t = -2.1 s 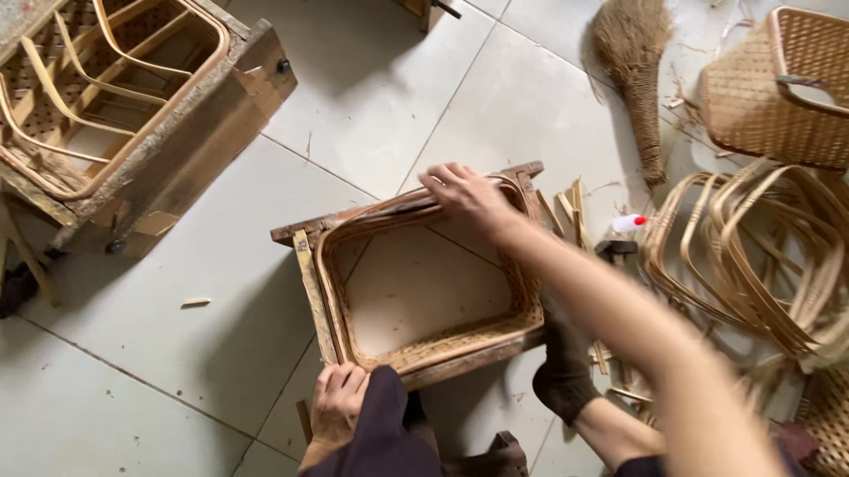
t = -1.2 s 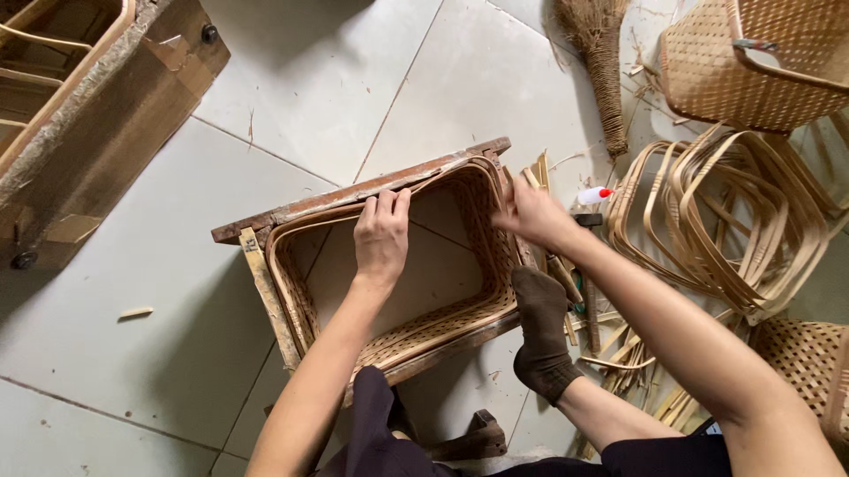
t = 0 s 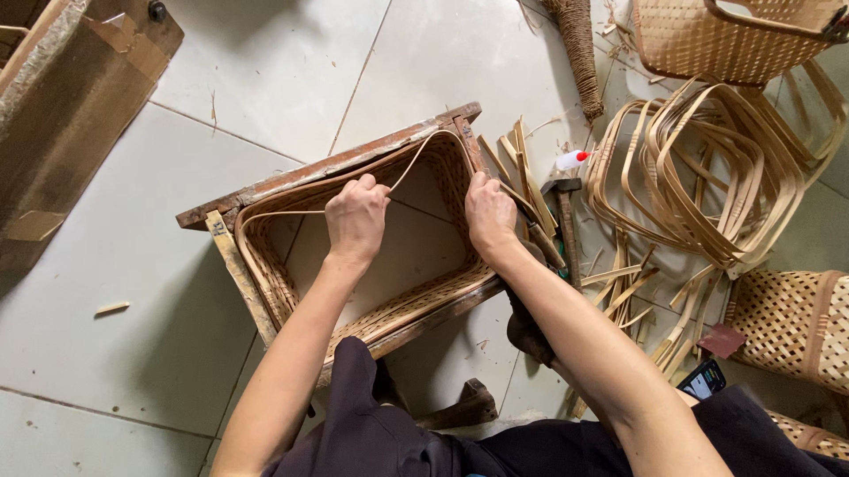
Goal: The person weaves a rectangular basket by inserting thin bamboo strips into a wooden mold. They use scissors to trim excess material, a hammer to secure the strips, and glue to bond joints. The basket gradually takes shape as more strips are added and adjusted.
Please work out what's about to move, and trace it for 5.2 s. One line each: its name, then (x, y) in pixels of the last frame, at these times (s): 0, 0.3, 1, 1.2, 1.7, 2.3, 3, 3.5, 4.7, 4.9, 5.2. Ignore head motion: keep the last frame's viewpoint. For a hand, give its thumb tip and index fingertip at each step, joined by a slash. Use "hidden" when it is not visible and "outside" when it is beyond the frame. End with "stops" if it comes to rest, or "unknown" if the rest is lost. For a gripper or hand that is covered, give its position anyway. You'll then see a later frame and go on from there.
thin bamboo rim hoop: (361, 205) (362, 212) (362, 212) (361, 210) (348, 198) (364, 204) (351, 190) (346, 196) (351, 183) stops
left hand: (388, 196)/(386, 192) (388, 207)/(386, 205) (384, 202)/(387, 206) (382, 199)/(385, 202) (376, 181)/(372, 185) (251, 243)/(222, 242) (254, 236)/(218, 241) (245, 222)/(215, 242) (399, 169)/(360, 118) (401, 170)/(357, 130) (399, 171)/(356, 136)
right hand: (482, 183)/(485, 181) (480, 183)/(483, 182) (489, 194)/(496, 188) (461, 159)/(479, 149) (439, 142)/(454, 122) (369, 210)/(354, 202) (350, 191)/(335, 184) (340, 191)/(323, 186) (481, 286)/(463, 266) (404, 311)/(405, 299) (391, 312)/(396, 298)

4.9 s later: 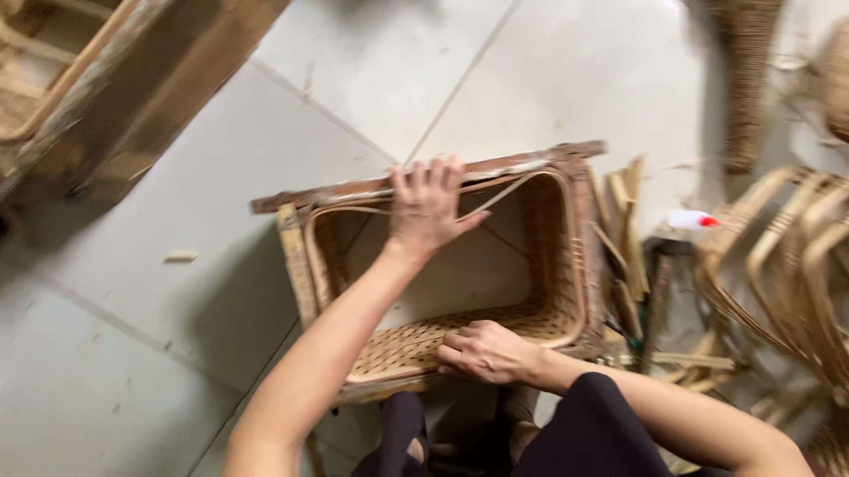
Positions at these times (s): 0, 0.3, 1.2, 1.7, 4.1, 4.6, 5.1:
thin bamboo rim hoop: (431, 219) (431, 214) (440, 203) (440, 201) (443, 185) (455, 187) (455, 187)
left hand: (488, 212)/(451, 157) (485, 209)/(448, 159) (491, 202)/(458, 162) (492, 201)/(460, 163) (511, 296)/(514, 285) (548, 260)/(553, 245) (536, 228)/(568, 256)
right hand: (449, 371)/(454, 356) (435, 366)/(444, 349) (433, 347)/(442, 329) (435, 355)/(445, 338) unknown

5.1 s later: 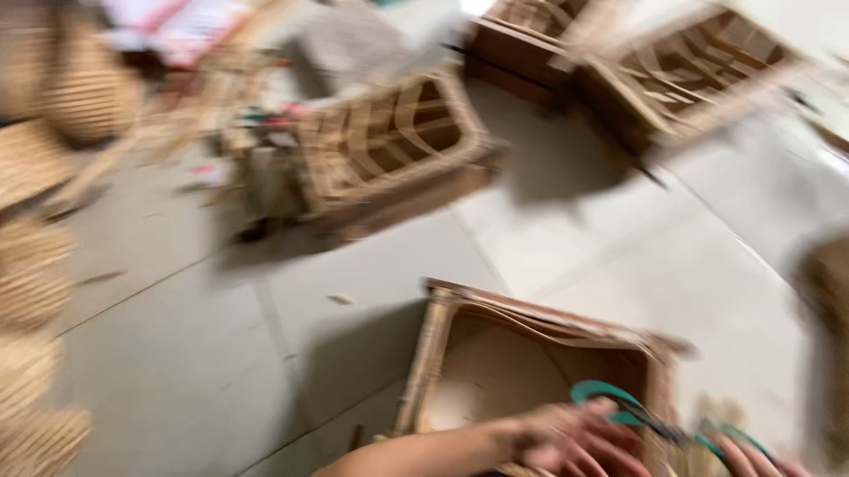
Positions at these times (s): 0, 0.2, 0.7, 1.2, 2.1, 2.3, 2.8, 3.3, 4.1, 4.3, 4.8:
thin bamboo rim hoop: (550, 338) (550, 338) (550, 338) (548, 347) (546, 361) stops
green-handled scissors: (670, 431) (657, 438) (640, 459) (665, 405) (654, 383) (652, 384) (644, 380) (643, 376) (635, 371) stops
left hand: (610, 404)/(635, 449) (571, 397)/(593, 416) outside (553, 373)/(564, 351) (544, 387)/(562, 360) (546, 390)/(561, 360) (546, 388)/(563, 363) (544, 387)/(560, 364) (543, 394)/(560, 366) stops
right hand: (762, 436)/(769, 415) (742, 472)/(746, 451) (637, 464)/(612, 432) (654, 419)/(685, 400) (648, 400)/(671, 372) (648, 399)/(666, 368) (633, 397)/(662, 382) (639, 391)/(663, 366) (636, 378)/(650, 356) (628, 380)/(650, 358) (629, 374)/(641, 352)

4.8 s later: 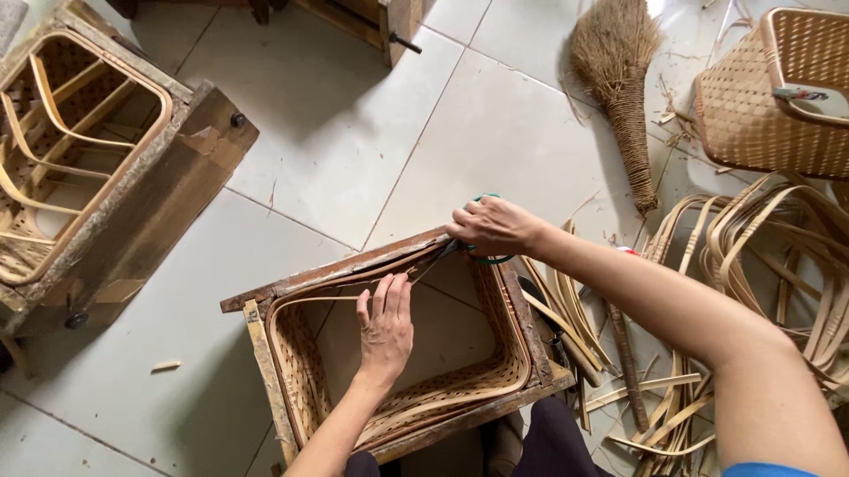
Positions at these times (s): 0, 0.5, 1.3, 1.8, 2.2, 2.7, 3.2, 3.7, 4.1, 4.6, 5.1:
green-handled scissors: (466, 241) (464, 241) (458, 247) (456, 248) (454, 248) (455, 242) (454, 246) (453, 247) (447, 249) (444, 252) (439, 256)
right hand: (466, 246)/(466, 221) (466, 240)/(468, 221) (466, 259)/(459, 225) (457, 243)/(459, 228) (457, 245)/(459, 231) (457, 245)/(449, 227) (456, 238)/(459, 228) (456, 241)/(455, 229) (451, 242)/(458, 233) (452, 261)/(447, 233) (439, 248)/(447, 238)

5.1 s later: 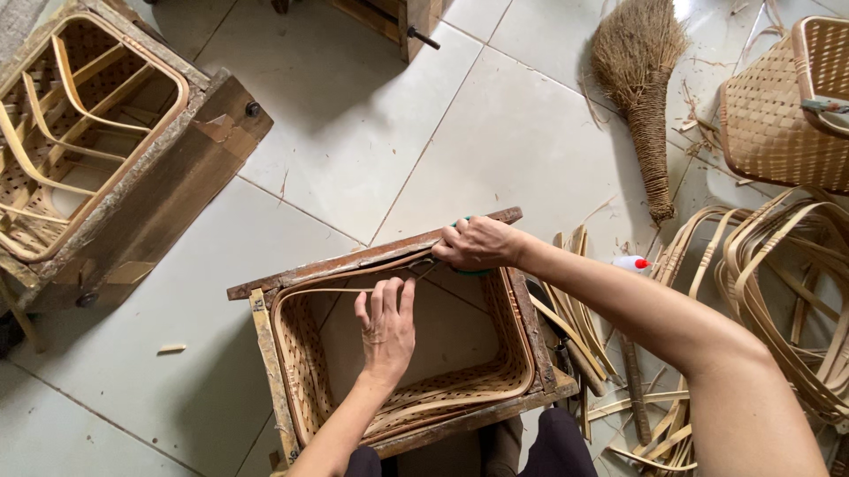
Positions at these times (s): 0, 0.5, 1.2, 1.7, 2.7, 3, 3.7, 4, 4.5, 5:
green-handled scissors: (444, 257) (431, 260) (425, 261) (419, 266) (407, 270) (407, 271) (393, 273) (390, 271) (388, 274) (391, 280)
left hand: (403, 312)/(407, 280) (407, 313)/(409, 280) (406, 318)/(409, 287) (406, 321)/(409, 294) (408, 321)/(411, 306) (408, 321)/(411, 306) (406, 321)/(410, 306) (405, 325)/(409, 316) (409, 329)/(410, 325) (412, 330)/(410, 318)
right hand: (445, 248)/(453, 240) (434, 251)/(436, 243) (435, 259)/(433, 243) (423, 265)/(421, 248) (402, 273)/(409, 253) (409, 261)/(411, 254) (397, 261)/(397, 251) (393, 262)/(393, 254) (389, 264)/(394, 257) (393, 295)/(397, 257)

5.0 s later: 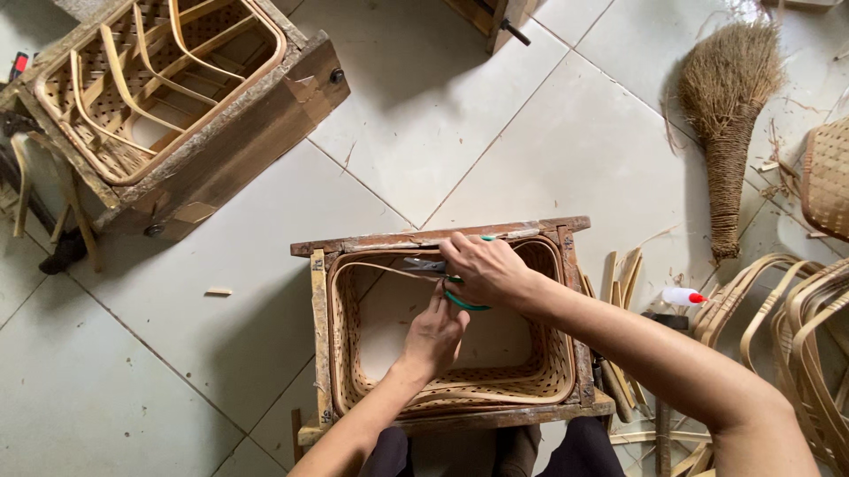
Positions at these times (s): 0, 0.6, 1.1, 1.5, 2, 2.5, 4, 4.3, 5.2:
green-handled scissors: (448, 270) (428, 264) (427, 263) (612, 231) (587, 309) (596, 323) stops
left hand: (456, 323)/(457, 311) (450, 334)/(453, 325) (449, 328)/(454, 322) (453, 267)/(457, 255) (440, 407)/(441, 397) (464, 451)/(455, 394) (478, 416)/(469, 404) (480, 419)/(471, 410) (345, 407)/(338, 405)
right hand: (445, 285)/(456, 248) (424, 270)/(432, 239) (419, 268)/(431, 241) (602, 216)/(598, 218) (582, 313)/(589, 298) (532, 373)/(526, 363) (566, 381)/(581, 383) (564, 383)/(576, 382) (440, 406)/(435, 395)

